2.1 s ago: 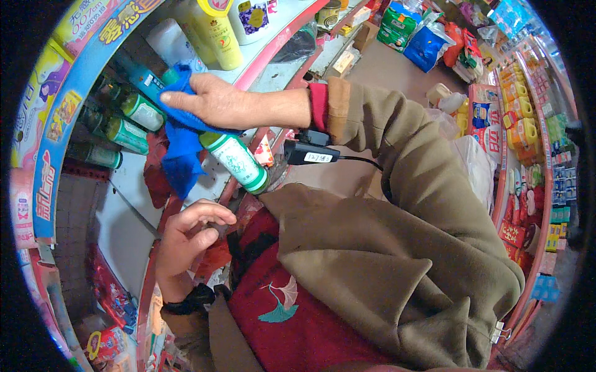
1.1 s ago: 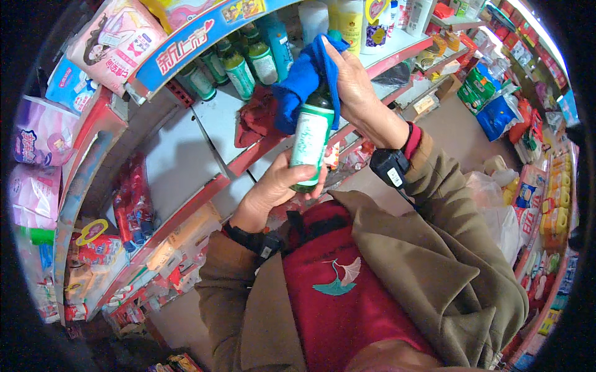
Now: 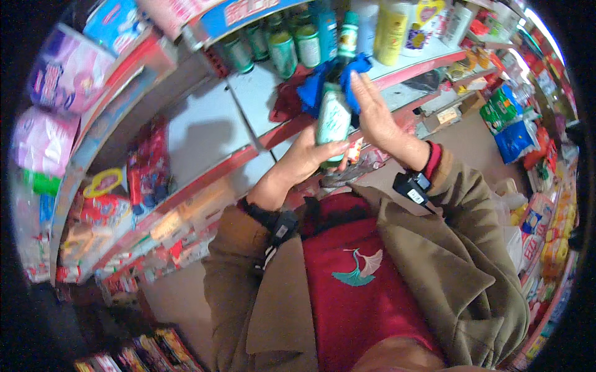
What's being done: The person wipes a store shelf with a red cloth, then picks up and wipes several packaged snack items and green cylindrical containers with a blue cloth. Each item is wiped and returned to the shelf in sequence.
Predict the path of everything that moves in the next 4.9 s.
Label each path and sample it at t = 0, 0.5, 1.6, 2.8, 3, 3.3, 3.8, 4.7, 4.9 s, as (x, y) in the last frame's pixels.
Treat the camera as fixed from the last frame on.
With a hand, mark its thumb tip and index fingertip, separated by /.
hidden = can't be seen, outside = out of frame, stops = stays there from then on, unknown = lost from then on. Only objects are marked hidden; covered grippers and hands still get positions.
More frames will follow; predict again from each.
green-labeled glass bottle: (337, 104) (312, 78) (252, 143) (248, 131) (243, 133) (266, 131) (290, 131) (165, 119) (168, 113)
blue cloth: (328, 82) (322, 89) (264, 170) (286, 138) (293, 163) (306, 157) (317, 165) (351, 149) (363, 149)
left hand: (347, 141)/(348, 136) (319, 113)/(334, 119) (203, 92)/(225, 100) (211, 88)/(224, 102) (196, 97)/(212, 111) (229, 94)/(235, 106) (297, 113)/(292, 118) (177, 90)/(175, 94) (161, 92)/(151, 86)
right hand: (350, 83)/(339, 71) (319, 75)/(312, 78) (265, 122)/(259, 141) (276, 150)/(266, 130) (288, 130)/(283, 141) (298, 111)/(292, 136) (302, 119)/(308, 143) (356, 117)/(360, 141) (377, 115)/(378, 137)

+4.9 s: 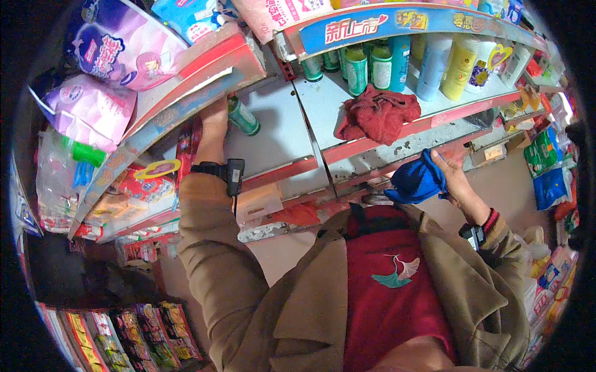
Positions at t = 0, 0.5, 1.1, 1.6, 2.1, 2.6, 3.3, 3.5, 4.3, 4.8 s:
green-labeled glass bottle: (239, 113) (239, 104) (244, 105) (241, 103) (239, 100) (240, 92) stops
blue cloth: (416, 179) (426, 186) (425, 184) (424, 183) (427, 186) (428, 187) (427, 184) (424, 182) (423, 177) (421, 176)
red cloth: (377, 114) (377, 114) (377, 114) (377, 114) (377, 114) (377, 114) (394, 113) (383, 115) (279, 114) (278, 117)
left hand: (225, 84)/(214, 76) (210, 98)/(202, 95) (204, 106)/(197, 102) (202, 111)/(195, 105) (201, 107)/(193, 101) (218, 96)/(211, 88) (388, 127)/(390, 96) (377, 120)/(376, 100) (284, 102)/(264, 87) (266, 106)/(252, 94)
right hand: (435, 150)/(432, 170) (449, 163)/(441, 181) (445, 161)/(437, 178) (442, 159)/(432, 173) (447, 162)/(436, 177) (446, 163)/(438, 181) (443, 158)/(436, 177) (440, 158)/(433, 176) (437, 154)/(433, 174) (434, 153)/(430, 171)

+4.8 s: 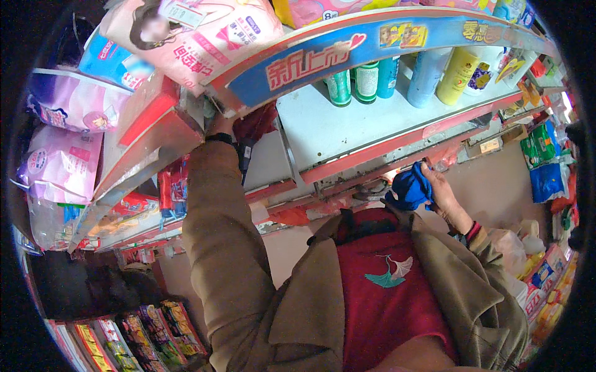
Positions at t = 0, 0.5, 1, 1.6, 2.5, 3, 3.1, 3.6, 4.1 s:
blue cloth: (410, 188) (409, 190) (414, 194) (410, 194) (411, 196) (418, 198) (422, 199) (419, 227) (427, 246)
red cloth: (258, 123) (274, 135) (273, 117) (297, 135) (347, 133) (345, 140) (339, 140) (410, 179) (417, 226)
left hand: (245, 112)/(230, 99) (272, 122)/(272, 104) (270, 99)/(272, 83) (304, 125)/(309, 105) (354, 131)/(377, 131) (349, 131)/(368, 133) (343, 130)/(363, 132) (392, 173)/(426, 154) (424, 227)/(436, 219)
right hand: (425, 163)/(419, 182) (425, 166)/(419, 183) (431, 169)/(427, 192) (424, 171)/(418, 193) (424, 173)/(416, 197) (432, 174)/(421, 192) (435, 179)/(423, 193) (435, 211)/(419, 220) (445, 231)/(430, 235)

